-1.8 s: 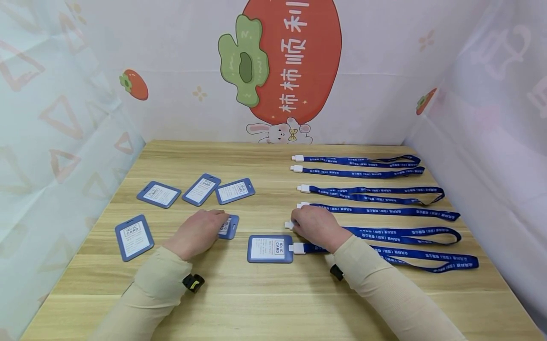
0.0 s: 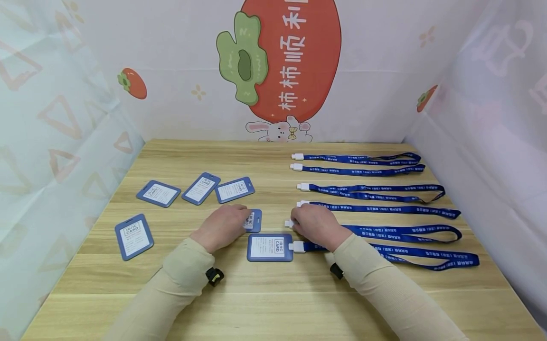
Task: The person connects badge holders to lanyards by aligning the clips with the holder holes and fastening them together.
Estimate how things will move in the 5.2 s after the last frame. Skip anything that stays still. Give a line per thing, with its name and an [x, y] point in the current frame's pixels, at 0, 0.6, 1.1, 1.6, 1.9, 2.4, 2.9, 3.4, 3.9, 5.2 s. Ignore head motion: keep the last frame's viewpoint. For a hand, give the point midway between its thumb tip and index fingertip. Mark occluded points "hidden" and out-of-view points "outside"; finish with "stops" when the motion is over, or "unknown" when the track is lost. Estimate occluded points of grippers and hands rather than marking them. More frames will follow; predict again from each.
blue badge holder: [243, 221] [249, 221] [253, 221] [257, 222] [259, 222] [261, 222] [264, 222] stops
left hand: [243, 222] [248, 222] [252, 221] [257, 220] [258, 220] [261, 221] [262, 222] stops

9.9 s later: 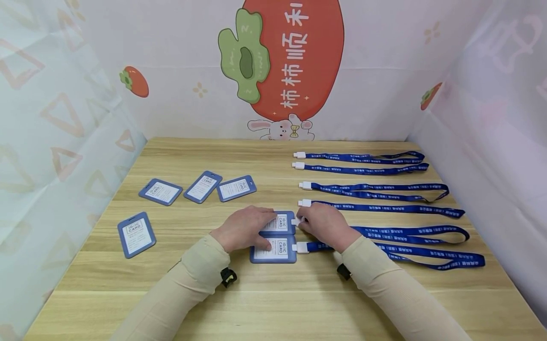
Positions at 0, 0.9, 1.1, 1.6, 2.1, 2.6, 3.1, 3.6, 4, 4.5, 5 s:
right hand: [294, 223] [295, 224] [295, 224] [296, 225] [295, 221] [304, 201] [307, 203] [303, 205] [304, 207] [303, 208] [299, 205]

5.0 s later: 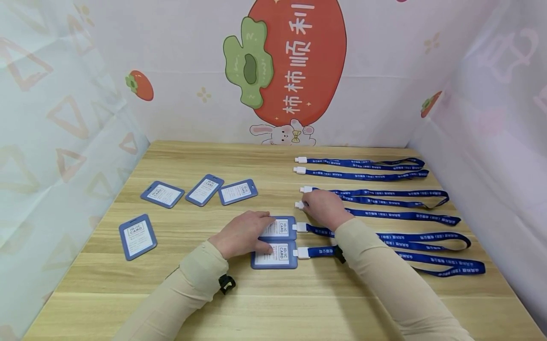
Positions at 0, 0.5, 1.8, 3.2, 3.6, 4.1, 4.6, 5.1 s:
blue badge holder: [238, 191] [238, 191] [238, 191] [239, 191] [240, 192] [244, 196] [247, 198] [250, 200]
left hand: [270, 236] [267, 233] [243, 191] [238, 191] [239, 194] [244, 196] [246, 197] [250, 200]

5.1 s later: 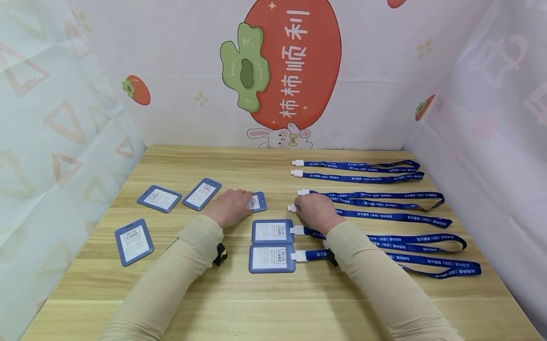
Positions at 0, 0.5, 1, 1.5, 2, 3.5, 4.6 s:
blue badge holder: [248, 203] [252, 204] [257, 205] [260, 206] [263, 206] [268, 207] [268, 207]
left hand: [247, 203] [251, 204] [255, 205] [258, 206] [262, 207] [266, 208] [266, 209]

